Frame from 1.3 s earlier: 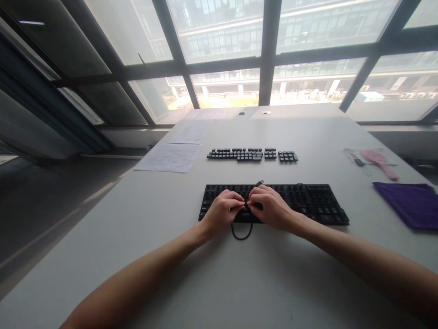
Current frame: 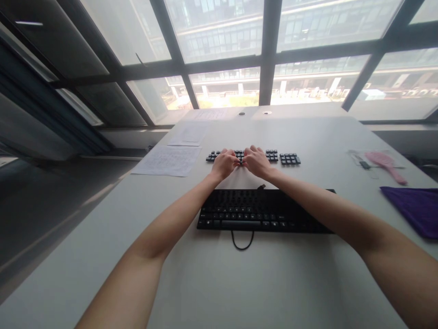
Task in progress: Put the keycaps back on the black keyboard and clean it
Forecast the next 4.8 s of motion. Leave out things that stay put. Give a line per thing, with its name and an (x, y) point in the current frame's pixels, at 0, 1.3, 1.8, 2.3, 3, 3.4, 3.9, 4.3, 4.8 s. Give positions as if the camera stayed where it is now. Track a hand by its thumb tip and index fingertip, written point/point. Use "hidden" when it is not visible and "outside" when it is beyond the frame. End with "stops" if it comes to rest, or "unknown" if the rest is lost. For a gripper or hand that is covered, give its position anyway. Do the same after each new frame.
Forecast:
small black keycap: (240, 163) (257, 208) (258, 210) (257, 212) hidden hidden hidden hidden hidden
small black keycap: (243, 163) (265, 206) (263, 210) (262, 213) hidden hidden hidden hidden hidden
small black keycap: (247, 162) (247, 162) (247, 162) (247, 162) (247, 162) (246, 162) (246, 164) (269, 203) (271, 208)
small black keycap: (251, 162) (251, 162) (251, 162) (251, 162) (251, 162) (250, 162) (251, 162) (275, 201) (275, 208)
left hand: (238, 163)/(240, 163) (257, 211)/(260, 212) (256, 213)/(261, 215) (257, 215)/(261, 215) (246, 175)/(249, 172) (247, 163)/(248, 163) (247, 166)/(247, 166) (270, 205)/(270, 205) (271, 209)/(272, 211)
right hand: (243, 162)/(245, 165) (266, 207)/(265, 209) (263, 209)/(262, 213) (262, 213)/(265, 220) (262, 177)/(258, 176) (251, 161)/(252, 164) (253, 162)/(253, 167) (277, 201)/(276, 202) (277, 207)/(276, 209)

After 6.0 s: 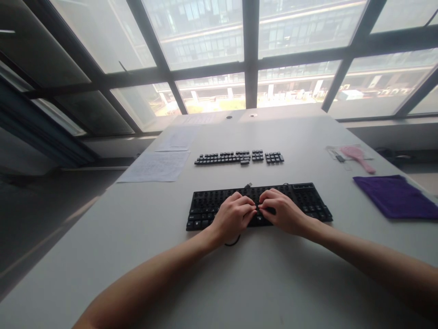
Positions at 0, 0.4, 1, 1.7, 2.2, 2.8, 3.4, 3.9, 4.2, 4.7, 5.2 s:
wide black Enter keycap: (244, 162) (244, 162) (243, 163) (268, 199) (267, 204) (270, 206) (270, 205) (270, 205) (270, 205) (270, 205) hidden
small black keycap: hidden hidden hidden hidden hidden hidden hidden (267, 161) (268, 162) (274, 162) (304, 199)
small black keycap: hidden hidden hidden hidden hidden hidden hidden (273, 160) (273, 161) (281, 159) (310, 195)
left hand: (256, 211)/(257, 214) (256, 210)/(259, 207) (255, 211)/(257, 212) (257, 211)/(260, 210) (259, 211)/(264, 206) (269, 219)/(270, 207) (264, 203)/(267, 191) (269, 162)/(268, 162) (270, 162)/(268, 163) (274, 164)/(275, 164) (305, 200)/(307, 201)
right hand: (261, 209)/(261, 214) (255, 177)/(250, 176) (245, 163)/(247, 167) (273, 201)/(270, 202) (270, 204)/(268, 208) (274, 210)/(270, 213) (284, 190)/(277, 190) (275, 160)/(274, 162) (273, 160)/(274, 164) (283, 160)/(282, 162) (313, 198)/(310, 198)

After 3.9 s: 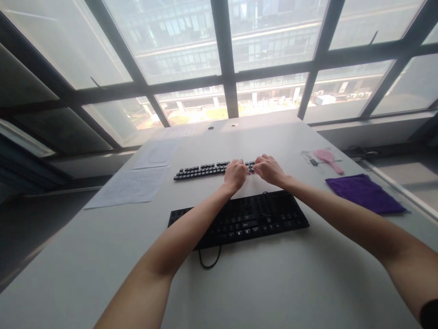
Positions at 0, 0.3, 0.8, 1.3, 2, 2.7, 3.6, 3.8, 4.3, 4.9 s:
small black keycap: (248, 171) (249, 172) (253, 172) (282, 208) (283, 209) (283, 210) (283, 211) (284, 211) hidden hidden
small black keycap: (253, 170) (253, 171) (259, 169) (287, 203) (287, 208) (288, 209) (287, 210) (287, 210) hidden hidden
left hand: (249, 172)/(249, 172) (250, 171)/(249, 173) (253, 174)/(254, 174) (283, 209)/(285, 209) (285, 211)/(285, 214) (284, 212)/(286, 214) (286, 214)/(286, 217) (286, 214)/(285, 217) (284, 211)/(285, 212) (257, 168)/(258, 169)
right hand: (255, 170)/(254, 172) (253, 170)/(255, 173) (261, 170)/(260, 171) (289, 206)/(288, 207) (290, 209)/(289, 213) (291, 208)/(289, 211) (291, 213)/(289, 216) (290, 212)/(291, 218) (290, 206)/(288, 209) (263, 169)/(260, 167)

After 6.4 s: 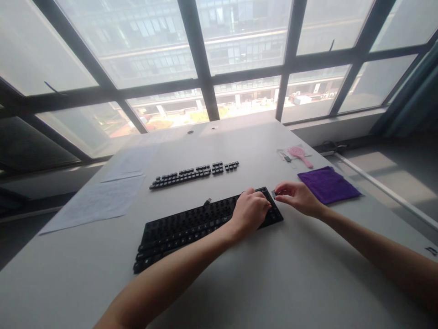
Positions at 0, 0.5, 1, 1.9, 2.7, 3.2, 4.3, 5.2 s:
long black numpad keycap: (274, 194) (272, 196) (273, 198) (273, 200) (273, 202) stops
right hand: (276, 199)/(275, 193) (275, 201)/(274, 197) (275, 202)/(274, 198) (275, 202)/(274, 199) (275, 205)/(274, 202) (273, 202)/(271, 205) (271, 202)/(272, 198) (268, 204)/(277, 196)

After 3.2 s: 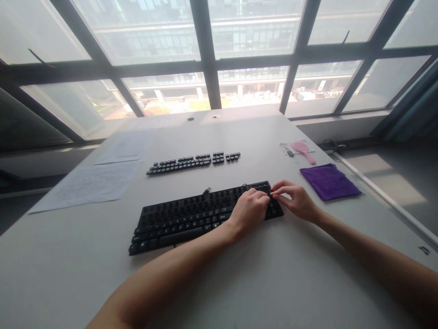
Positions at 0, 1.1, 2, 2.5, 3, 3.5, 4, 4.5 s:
wide black Tab keycap: (149, 173) (149, 173) (149, 173) (149, 173) (149, 173) (150, 175) (151, 177) (142, 190)
left hand: (269, 202)/(270, 204) (268, 202)/(270, 205) (268, 201)/(269, 206) (269, 200)/(270, 205) (200, 195)/(205, 192) (144, 177)/(146, 173) (150, 177)/(153, 175) (141, 192)/(142, 190)
right hand: (274, 195)/(272, 198) (271, 195)/(273, 192) (269, 196)/(277, 190) (268, 193)/(276, 191) (271, 183)/(274, 189) (170, 176)/(170, 180) (151, 176)/(156, 177) (150, 181)/(150, 183)

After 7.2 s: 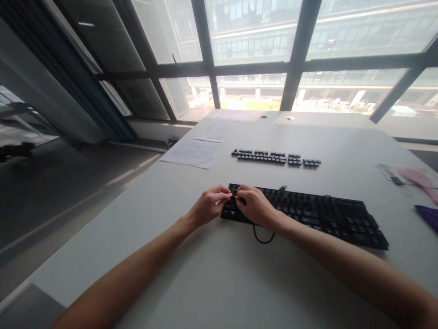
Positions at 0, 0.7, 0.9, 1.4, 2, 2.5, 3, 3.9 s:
small black keycap: (239, 158) (239, 158) (239, 158) (239, 158) (239, 157) (243, 190) (245, 194) (246, 196)
small black keycap: (242, 158) (242, 158) (242, 158) (242, 158) (243, 157) (250, 183) (250, 194) (249, 196)
left hand: (228, 198)/(234, 200) (229, 199)/(234, 201) (228, 198)/(235, 199) (235, 159)/(238, 157) (239, 159)/(241, 159) (242, 192)/(243, 191) (242, 196)/(245, 196) (242, 199)/(246, 201)
right hand: (238, 198)/(239, 206) (238, 198)/(238, 205) (238, 198)/(235, 203) (248, 158)/(246, 159) (243, 157)/(242, 161) (251, 184)/(250, 186) (251, 197)/(248, 198) (249, 200)/(248, 204)

